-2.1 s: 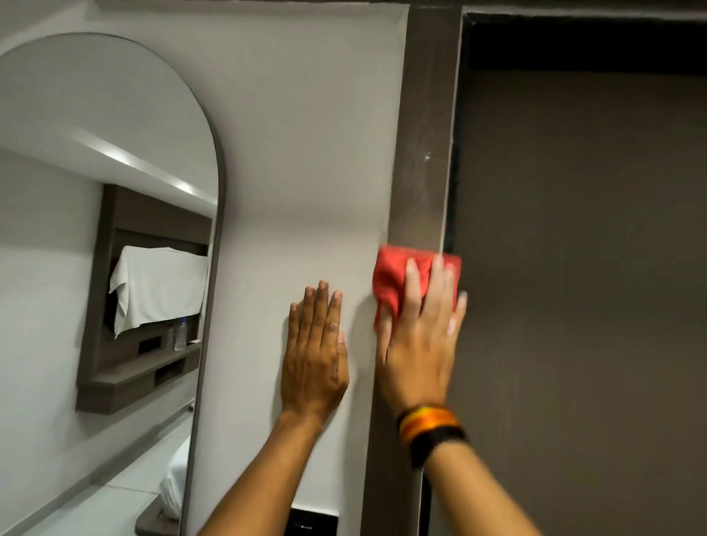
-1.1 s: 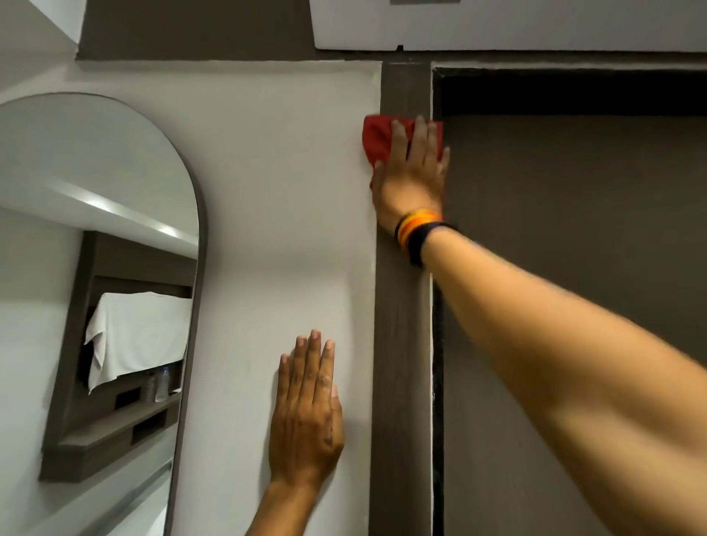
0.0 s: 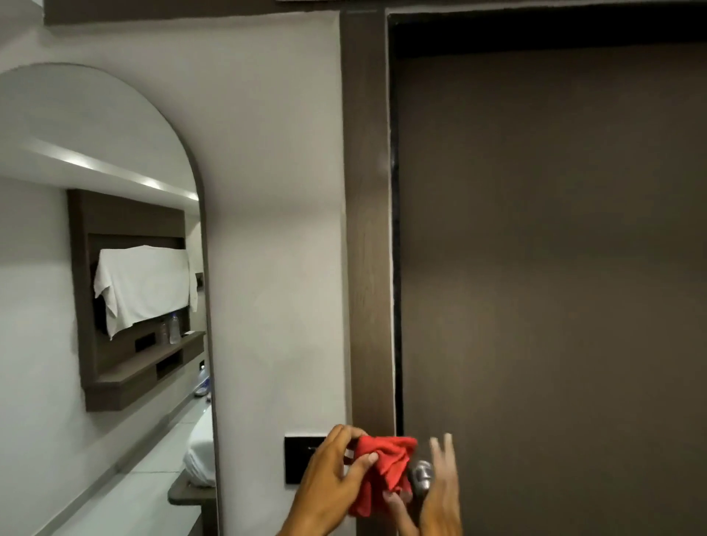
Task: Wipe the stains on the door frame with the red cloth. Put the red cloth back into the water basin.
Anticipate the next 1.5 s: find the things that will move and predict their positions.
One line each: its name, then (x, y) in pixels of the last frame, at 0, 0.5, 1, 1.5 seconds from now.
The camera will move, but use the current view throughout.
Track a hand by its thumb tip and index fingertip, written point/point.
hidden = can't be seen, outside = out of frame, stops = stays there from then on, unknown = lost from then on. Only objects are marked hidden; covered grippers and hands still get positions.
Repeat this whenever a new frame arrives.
red cloth: (382, 470) outside hidden hidden
left hand: (377, 454)/(373, 445) outside outside unknown
right hand: (385, 492)/(427, 438) outside unknown

